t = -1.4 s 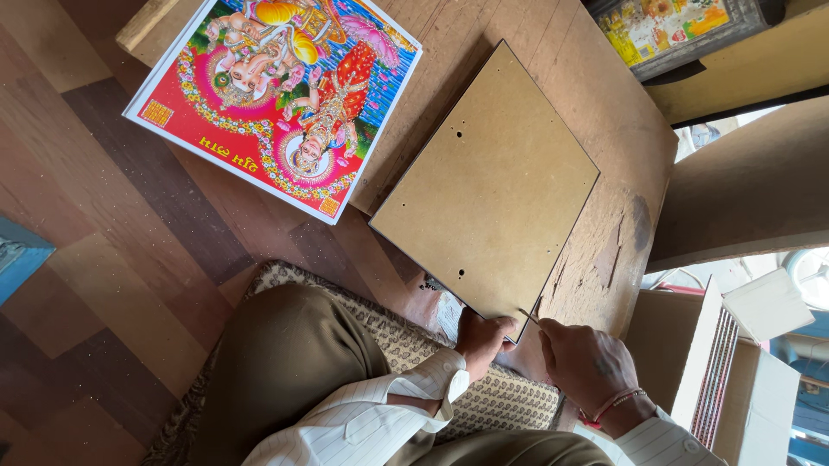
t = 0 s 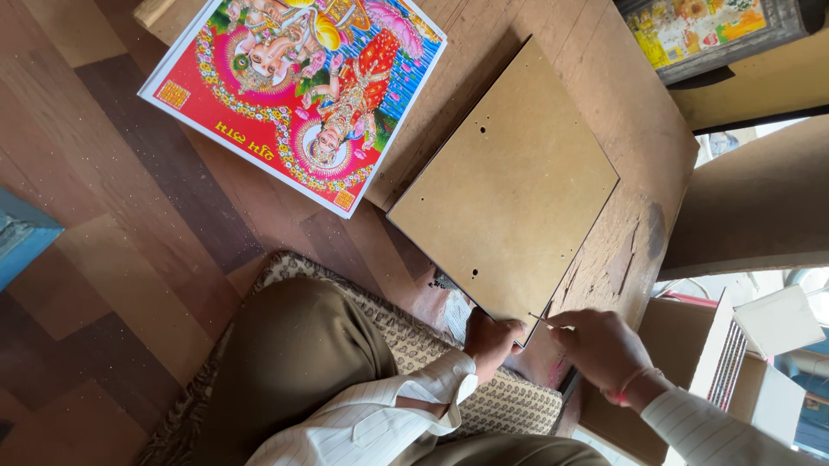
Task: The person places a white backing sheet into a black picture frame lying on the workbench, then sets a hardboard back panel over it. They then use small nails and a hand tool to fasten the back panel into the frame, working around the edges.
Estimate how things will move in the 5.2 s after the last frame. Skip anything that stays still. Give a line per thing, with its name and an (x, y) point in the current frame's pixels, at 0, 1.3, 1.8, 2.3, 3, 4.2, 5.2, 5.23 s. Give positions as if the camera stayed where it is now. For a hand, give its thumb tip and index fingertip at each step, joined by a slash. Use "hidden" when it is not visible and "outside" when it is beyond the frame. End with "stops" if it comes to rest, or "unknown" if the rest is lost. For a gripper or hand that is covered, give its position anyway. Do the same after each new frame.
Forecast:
black-handled screwdriver: (554, 325) (553, 325) (548, 323) (550, 323) (530, 341) (580, 304) (546, 278) (532, 277)
left hand: (524, 324)/(523, 325) (521, 323)/(520, 325) (519, 321)/(518, 324) (517, 320)/(516, 323) (461, 261)/(451, 271) (392, 270)/(395, 263) (404, 277)/(409, 275) (410, 280)/(414, 279)
right hand: (553, 328)/(548, 317) (560, 318)/(551, 331) (553, 329)/(546, 324) (555, 318)/(550, 328) (515, 328)/(516, 322) (589, 290)/(579, 290) (529, 270)/(530, 265) (516, 271)/(519, 263)

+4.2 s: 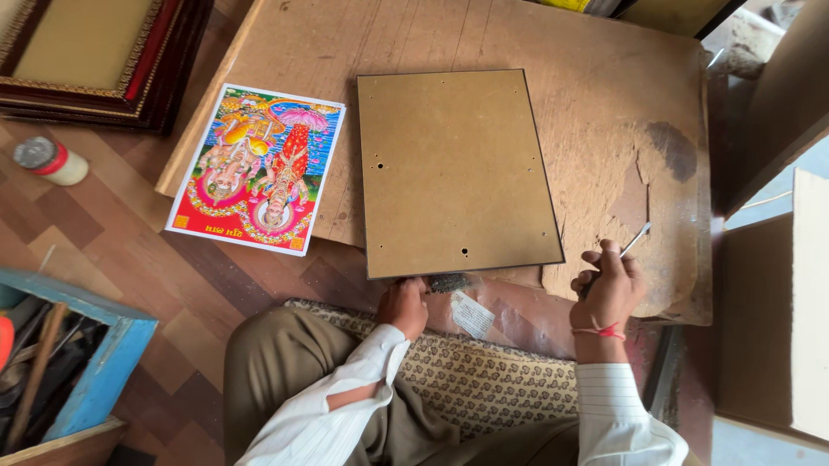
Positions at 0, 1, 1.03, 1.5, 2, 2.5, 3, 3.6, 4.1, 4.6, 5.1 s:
black-handled screwdriver: (614, 259) (555, 246) (539, 251) (507, 265) (505, 272) (502, 276) (499, 279) (492, 276) (494, 276) (494, 275) (499, 269)
left hand: (423, 298)/(425, 291) (429, 298)/(434, 296) (433, 299)/(437, 297) (453, 257)/(452, 257) (455, 266)/(453, 265) (456, 267)/(456, 262) (454, 266)/(460, 264) (455, 270)/(460, 267) (460, 271)/(464, 270) (458, 268)/(461, 267) (456, 267)/(458, 264)
right hand: (614, 240)/(606, 245) (529, 246)/(533, 240) (516, 251)/(520, 243) (482, 264)/(490, 272) (480, 270)/(489, 278) (481, 274)/(484, 270) (479, 280)/(480, 275) (475, 276)/(476, 274) (474, 275)/(478, 274) (473, 270)/(477, 273) (477, 266)/(478, 268)

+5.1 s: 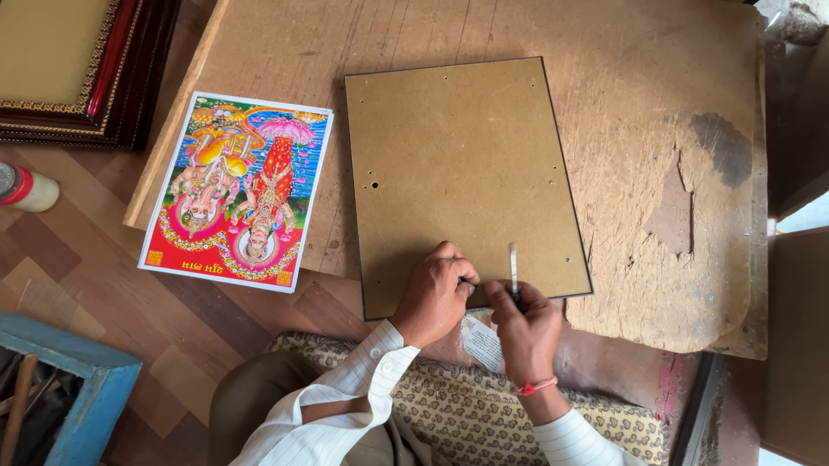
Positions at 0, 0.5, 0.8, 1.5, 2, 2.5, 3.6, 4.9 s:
black picture frame with hardboard back: (464, 185) (463, 185) (462, 186) (450, 170) stops
black-handled screwdriver: (516, 290) (570, 299) (564, 297) (576, 300) (563, 284) (548, 264) (528, 264) (532, 248)
left hand: (467, 287)/(469, 284) (475, 285)/(471, 283) (475, 288)/(471, 289) (473, 280)/(474, 275) (487, 257)/(493, 251) (483, 259)/(497, 250) (481, 264)/(501, 261) (511, 261)/(513, 254)
right hand: (491, 286)/(492, 287) (544, 285)/(546, 287) (539, 286)/(541, 287) (563, 324)/(580, 289) (561, 285)/(590, 254) (549, 263)/(579, 230) (532, 263)/(550, 239) (513, 242)/(538, 238)

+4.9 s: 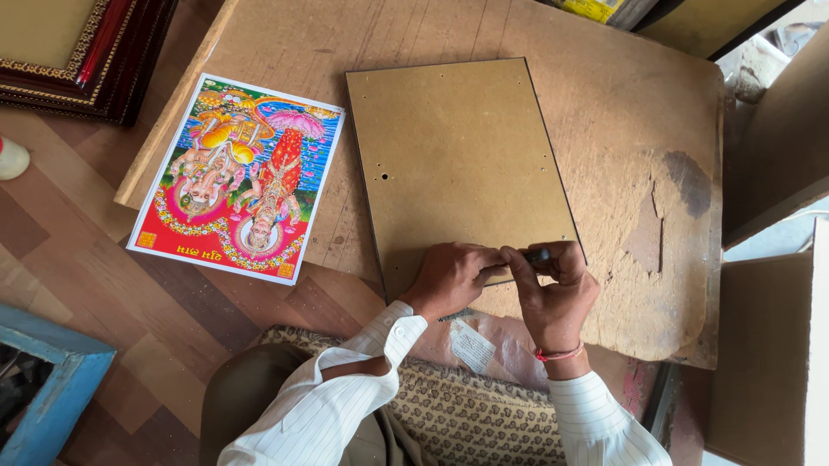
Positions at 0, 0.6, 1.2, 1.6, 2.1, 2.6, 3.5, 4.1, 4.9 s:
black-handled screwdriver: (527, 258) (521, 253) (515, 255) (518, 255) (516, 256) (509, 253) (511, 261) (527, 254) (523, 251)
left hand: (503, 269)/(504, 263) (503, 265)/(501, 259) (501, 268)/(496, 263) (502, 268)/(501, 261) (502, 265)/(498, 261) (485, 263)/(488, 262) (482, 266)/(489, 264) (500, 267)/(501, 259) (489, 263)/(498, 257)
right hand: (509, 251)/(533, 249) (522, 256)/(528, 234) (515, 256)/(517, 233) (519, 256)/(520, 239) (514, 258)/(523, 234) (503, 263)/(511, 241) (501, 260)/(514, 255) (519, 254)/(525, 246) (519, 252)/(528, 246)

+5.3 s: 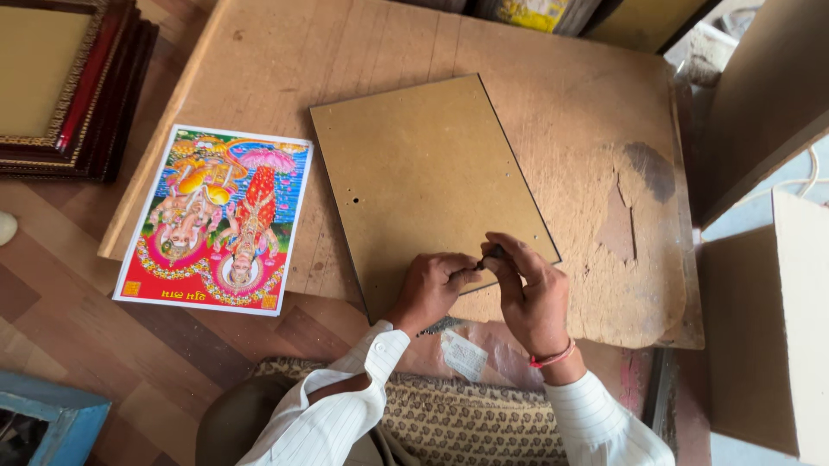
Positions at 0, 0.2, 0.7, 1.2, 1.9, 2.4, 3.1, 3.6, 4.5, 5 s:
black-handled screwdriver: (490, 256) (488, 258) (495, 258) (488, 257) (492, 260) (534, 320) (542, 264) (499, 286) (526, 280) (521, 280)
left hand: (480, 274)/(476, 265) (480, 273)/(475, 267) (476, 273)/(472, 269) (480, 276)/(471, 271) (480, 275)/(472, 270) (383, 232)/(363, 209) (412, 272)/(398, 262) (413, 327)/(410, 326) (461, 284)/(465, 284) (453, 291)/(462, 296)
right hand: (492, 259)/(494, 237) (492, 259)/(492, 235) (486, 259)/(499, 252) (491, 261)/(490, 238) (493, 262)/(496, 250) (536, 281)/(532, 286) (511, 263)/(548, 242) (476, 291)/(507, 254) (499, 290)/(518, 254) (496, 294)/(514, 267)

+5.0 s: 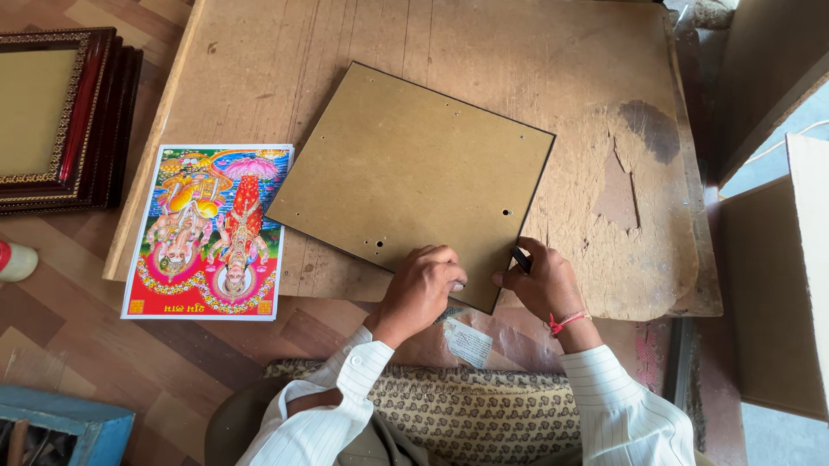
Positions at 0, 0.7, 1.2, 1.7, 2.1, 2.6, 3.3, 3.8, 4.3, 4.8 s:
black picture frame with hardboard back: (418, 181) (417, 182) (418, 182) (405, 186) (398, 185) stops
black-handled screwdriver: (522, 260) (521, 260) (519, 261) (522, 249) (535, 258) (512, 261) (515, 261) (495, 268) stops
small dark screw: hidden hidden (461, 277) (469, 273) hidden hidden hidden (478, 279) stops
left hand: (449, 279)/(458, 284) (454, 281)/(460, 282) (462, 280)/(459, 280) (466, 273)/(464, 275) (458, 276)/(461, 269) (469, 273)/(465, 277) (462, 273)/(469, 273) (469, 276)/(474, 279) stops
right hand: (497, 277)/(514, 248) (495, 279)/(514, 249) (496, 279)/(513, 250) (501, 264)/(512, 231) (523, 261)/(525, 241) (504, 263)/(508, 241) (512, 259)/(534, 215) (496, 271)/(500, 233) (497, 271)/(495, 233) (500, 272)/(491, 230)

